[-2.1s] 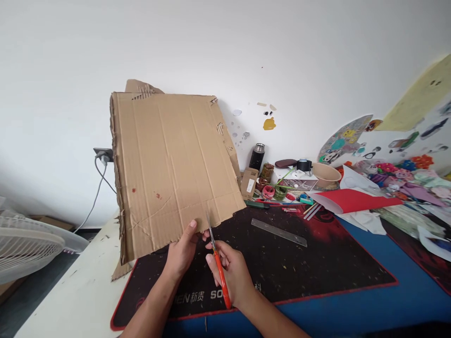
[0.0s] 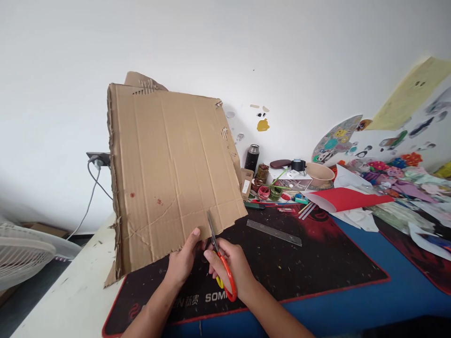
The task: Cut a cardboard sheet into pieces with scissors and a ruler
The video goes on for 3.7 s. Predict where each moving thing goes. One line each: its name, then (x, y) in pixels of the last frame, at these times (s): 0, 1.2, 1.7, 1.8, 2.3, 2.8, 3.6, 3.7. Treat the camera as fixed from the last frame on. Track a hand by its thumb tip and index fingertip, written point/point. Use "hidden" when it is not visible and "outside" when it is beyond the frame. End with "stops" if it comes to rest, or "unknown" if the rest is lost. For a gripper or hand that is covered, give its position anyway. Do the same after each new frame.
large brown cardboard sheet: (172, 170) (172, 173) (177, 177) (179, 178) (179, 181) (176, 181) (174, 179) (181, 178)
right hand: (202, 253)/(206, 258) (198, 255)/(209, 260) (201, 254)/(207, 262) (199, 258)/(207, 261) (208, 257)/(205, 256) (208, 265)/(214, 265) (207, 261)/(203, 259) (206, 257)/(204, 260)

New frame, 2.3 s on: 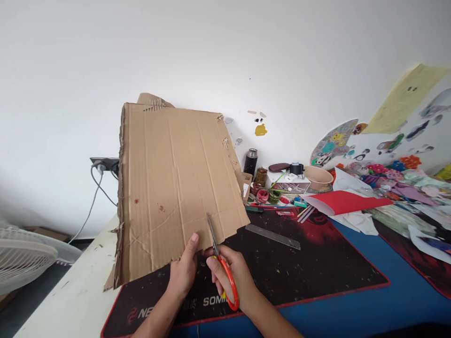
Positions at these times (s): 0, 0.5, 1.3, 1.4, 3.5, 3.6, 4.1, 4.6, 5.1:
large brown cardboard sheet: (178, 184) (176, 184) (174, 183) (180, 182) (181, 154) (182, 158) (184, 174) (187, 189) (196, 196)
scissors with red and yellow handles: (219, 260) (220, 262) (219, 260) (219, 261) (237, 255) (237, 254) (235, 256) (229, 265) (232, 264)
left hand: (195, 233)/(198, 253) (195, 236)/(198, 255) (194, 233)/(199, 252) (194, 233)/(200, 250) (145, 229)/(153, 228) (132, 224)/(149, 221) (164, 216)/(157, 214) (167, 217)/(161, 216) (167, 218)/(163, 217)
right hand: (206, 259)/(203, 259) (205, 267)/(211, 268) (204, 263)/(201, 262) (203, 259)/(202, 263) (221, 245)/(233, 262) (222, 245)/(233, 262) (215, 257)/(221, 262) (207, 267)/(216, 274) (209, 263)/(216, 267)

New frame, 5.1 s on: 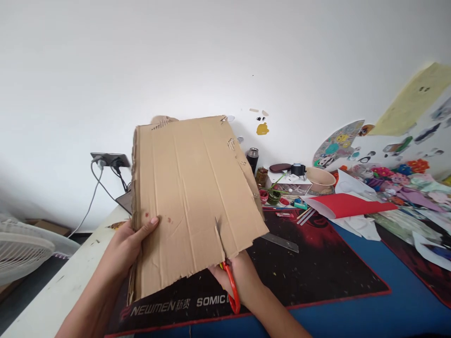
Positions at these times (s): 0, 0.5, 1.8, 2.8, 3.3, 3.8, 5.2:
large brown cardboard sheet: (192, 195) (188, 200) (182, 191) (117, 143) (179, 181) (199, 200) (165, 167)
scissors with red and yellow handles: (226, 266) hidden (225, 260) (226, 265) (256, 238) (257, 244) (248, 252)
left hand: (161, 217)/(157, 216) (162, 220)/(159, 218) (165, 217)/(160, 216) (121, 198)/(114, 193) (154, 213)/(149, 210) (168, 221)/(168, 218) (148, 216)/(143, 210)

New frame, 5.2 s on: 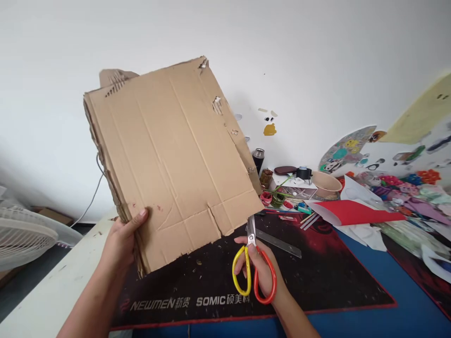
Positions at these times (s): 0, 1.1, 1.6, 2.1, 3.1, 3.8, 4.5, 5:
large brown cardboard sheet: (172, 163) (209, 189) (183, 193) (166, 171) (193, 159) (206, 166) (195, 155) (194, 159)
scissors with red and yellow handles: (252, 254) (255, 248) (279, 233) (254, 234) (240, 227) (240, 236) (238, 241) (236, 226)
left hand: (153, 212)/(148, 205) (127, 257)/(175, 222) (213, 271)/(214, 246) (207, 247)/(215, 242) (210, 221)/(208, 228) (209, 219)/(207, 227) (203, 219)/(202, 228) (200, 219)/(198, 226)
right hand: (249, 243)/(235, 242) (254, 216)/(253, 207) (273, 205)/(261, 195) (250, 216)/(244, 227) (234, 212)/(230, 236) (232, 222)/(230, 241) (224, 239)/(216, 236) (220, 221)/(216, 216)

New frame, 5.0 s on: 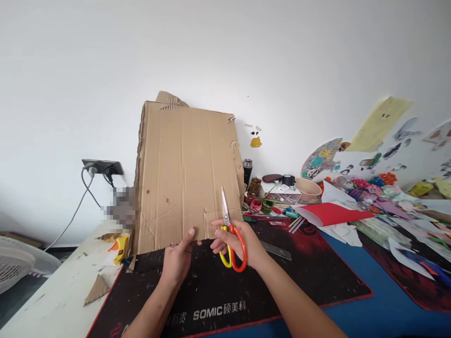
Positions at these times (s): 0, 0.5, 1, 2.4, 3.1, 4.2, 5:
large brown cardboard sheet: (188, 171) (184, 160) (182, 174) (165, 170) (171, 156) (174, 179) (202, 171)
scissors with red and yellow handles: (230, 232) (224, 227) (222, 237) (220, 256) (222, 255) (221, 247) (233, 244)
left hand: (195, 229)/(193, 236) (197, 229)/(200, 232) (196, 227)/(196, 229) (191, 226)/(198, 232) (194, 230)/(201, 250) (201, 235)/(203, 267) (158, 265)/(168, 234)
right hand: (215, 228)/(211, 225) (207, 225)/(211, 228) (208, 238)/(207, 234) (213, 246)/(206, 257) (211, 247)/(207, 259) (205, 242)/(210, 258) (217, 235)/(225, 263)

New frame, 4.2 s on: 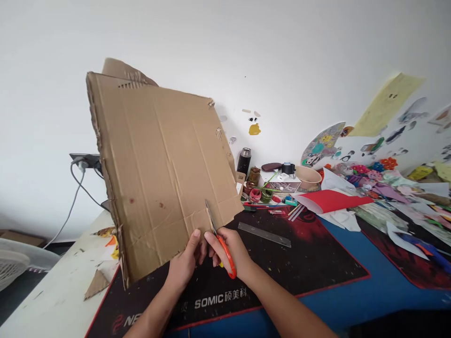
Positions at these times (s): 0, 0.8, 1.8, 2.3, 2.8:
large brown cardboard sheet: (166, 171) (196, 162) (179, 189) (181, 189) (176, 191)
scissors with red and yellow handles: (220, 239) (231, 236) (224, 246) (226, 248) (229, 250)
left hand: (199, 229)/(202, 259) (153, 261)/(164, 229) (166, 227)/(156, 218) (166, 228)/(160, 224) (164, 229)/(159, 225)
right hand: (202, 235)/(209, 250) (215, 228)/(224, 254) (212, 250)/(221, 258) unknown

